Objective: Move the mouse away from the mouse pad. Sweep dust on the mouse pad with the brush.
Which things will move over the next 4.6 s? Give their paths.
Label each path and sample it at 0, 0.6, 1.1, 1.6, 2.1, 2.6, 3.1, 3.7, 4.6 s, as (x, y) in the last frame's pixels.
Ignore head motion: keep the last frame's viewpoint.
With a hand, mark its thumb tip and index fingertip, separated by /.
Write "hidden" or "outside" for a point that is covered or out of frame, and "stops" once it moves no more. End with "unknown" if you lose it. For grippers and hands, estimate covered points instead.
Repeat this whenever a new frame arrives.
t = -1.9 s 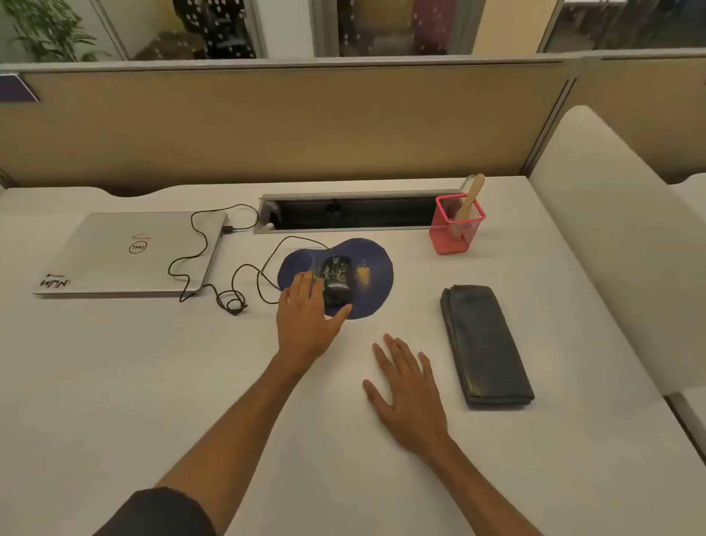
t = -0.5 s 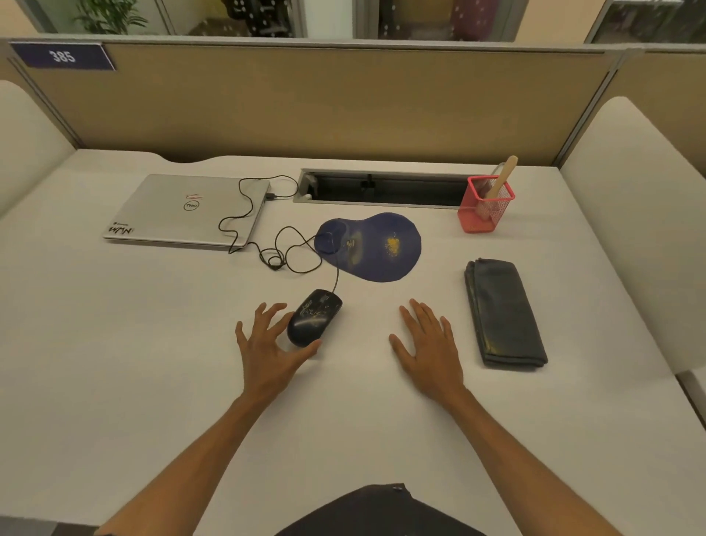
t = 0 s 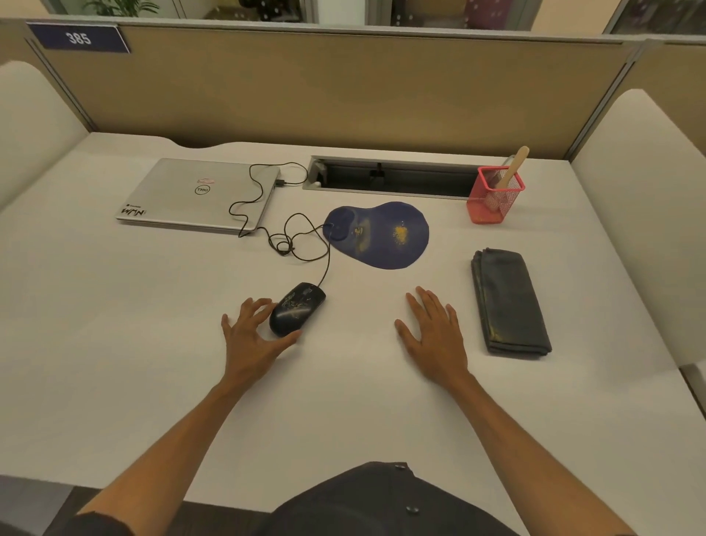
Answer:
wooden-handled brush: (504, 182) (504, 182) (504, 182) (503, 177) (507, 136) (429, 216) (422, 193) (420, 195) (413, 218)
left hand: (300, 331)/(277, 303) (362, 341)/(351, 304) (403, 292)/(393, 262) (402, 286)/(391, 258) (406, 290)/(392, 264) (405, 288)/(394, 262) stops
right hand: (401, 321)/(411, 293) (426, 292)/(428, 279) (511, 176)/(536, 163) (520, 152)/(518, 164) (533, 105)/(528, 127) (428, 205)/(433, 212) (420, 187)/(425, 197) (418, 187)/(425, 195) (407, 205)/(416, 212)

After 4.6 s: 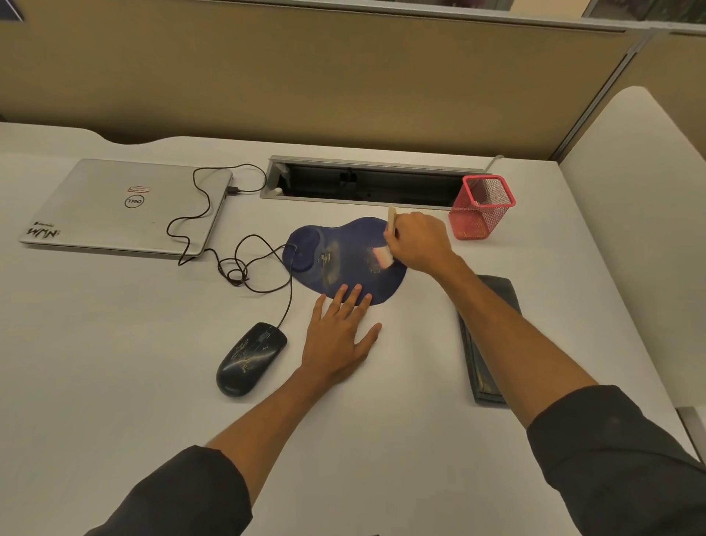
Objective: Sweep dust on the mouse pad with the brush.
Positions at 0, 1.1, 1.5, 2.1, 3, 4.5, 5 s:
wooden-handled brush: (388, 239) (385, 228) (392, 235) (393, 240) (407, 220) (396, 205) (376, 235)
right hand: (381, 225)/(392, 231) (382, 220)/(390, 226) (386, 227)/(396, 232) (389, 236)/(401, 236) (409, 212)/(419, 215) (396, 201)/(402, 211) (379, 234)/(387, 242)

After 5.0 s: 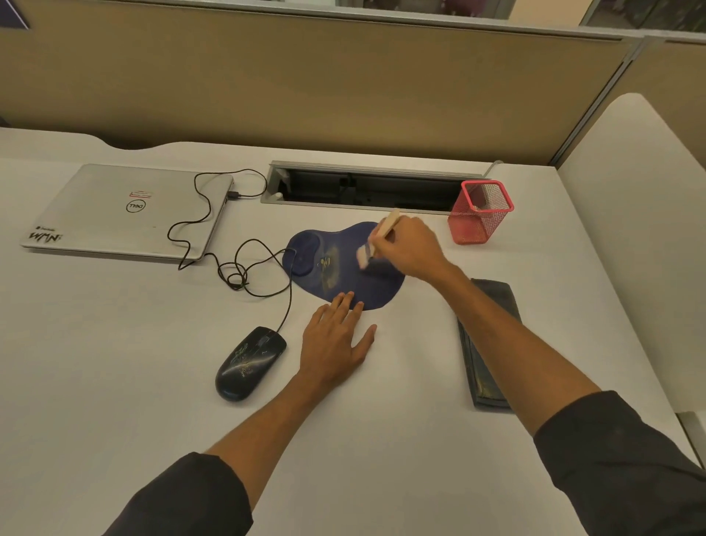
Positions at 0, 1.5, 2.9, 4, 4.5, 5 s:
wooden-handled brush: (376, 240) (384, 237) (374, 215) (390, 245) (396, 250) (383, 224)
right hand: (378, 239)/(386, 247) (385, 228)/(391, 234) (371, 212)/(379, 221) (384, 242)/(390, 244) (396, 243)/(399, 255) (383, 225)/(390, 233)

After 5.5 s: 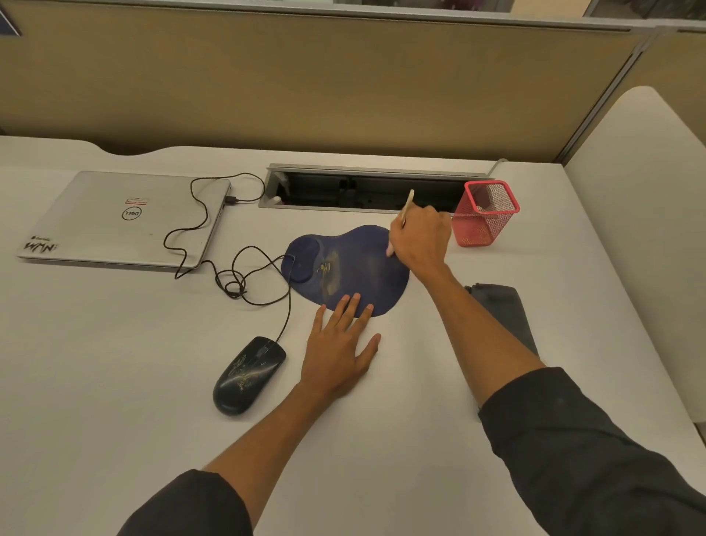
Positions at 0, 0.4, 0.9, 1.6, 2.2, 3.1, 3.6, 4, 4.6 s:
wooden-handled brush: (399, 223) (383, 219) (406, 225) (379, 243) (385, 237) (391, 255) (396, 256) (385, 229) (386, 217)
right hand: (400, 214)/(406, 222) (383, 212)/(393, 222) (406, 225)/(415, 228) (376, 232)/(385, 238) (379, 224)/(388, 232) (386, 242)/(393, 250) (391, 245)/(398, 254) (382, 228)/(389, 238) (383, 213)/(388, 225)

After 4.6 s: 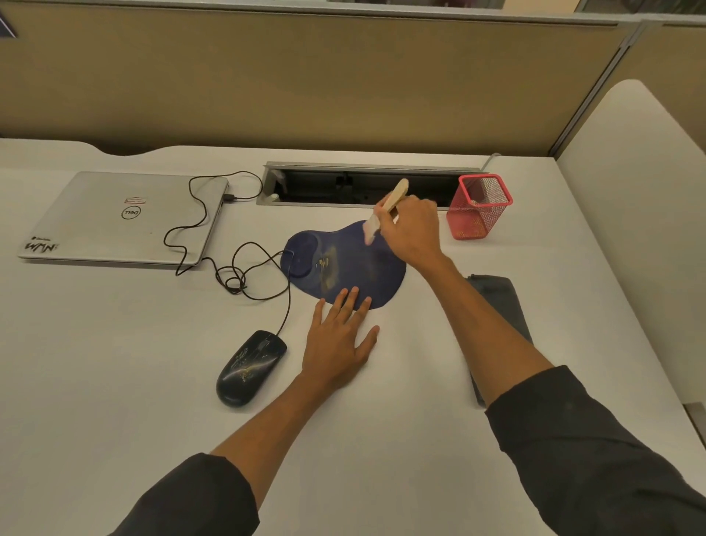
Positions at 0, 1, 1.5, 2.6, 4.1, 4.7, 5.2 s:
wooden-handled brush: (383, 211) (381, 224) (383, 249) (404, 262) (388, 237) (390, 223) (394, 239)
right hand: (380, 207)/(385, 219) (374, 223)/(381, 227) (381, 236)/(388, 241) (396, 256)/(403, 259) (381, 219)/(389, 227) (384, 215)/(391, 226) (389, 227)/(396, 241)

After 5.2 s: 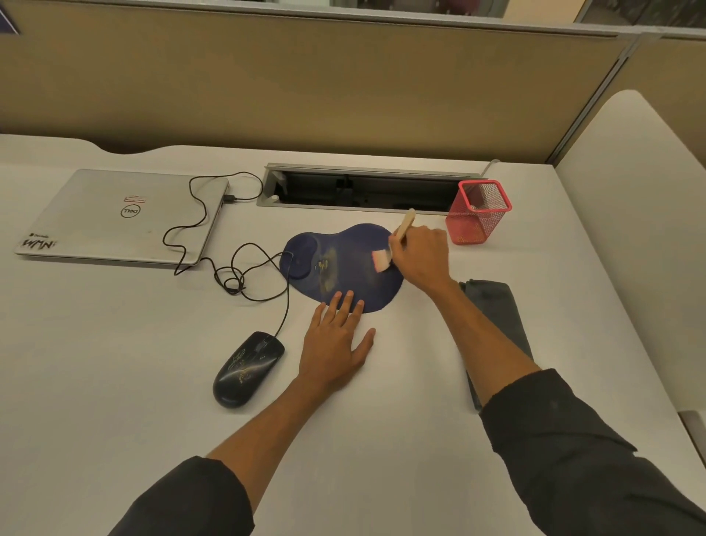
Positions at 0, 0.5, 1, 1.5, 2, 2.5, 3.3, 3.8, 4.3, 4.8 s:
wooden-handled brush: (394, 242) (388, 266) (383, 210) (395, 213) (395, 216) (385, 218) (373, 247) (390, 231) (387, 252) (371, 234)
right hand: (389, 231)/(395, 245) (391, 253)/(397, 263) (381, 206)/(387, 215) (392, 217)/(399, 226) (392, 215)/(400, 225) (377, 220)/(385, 228) (373, 233)/(381, 243) (387, 227)/(392, 238) (383, 237)/(390, 247) (369, 224)/(376, 235)

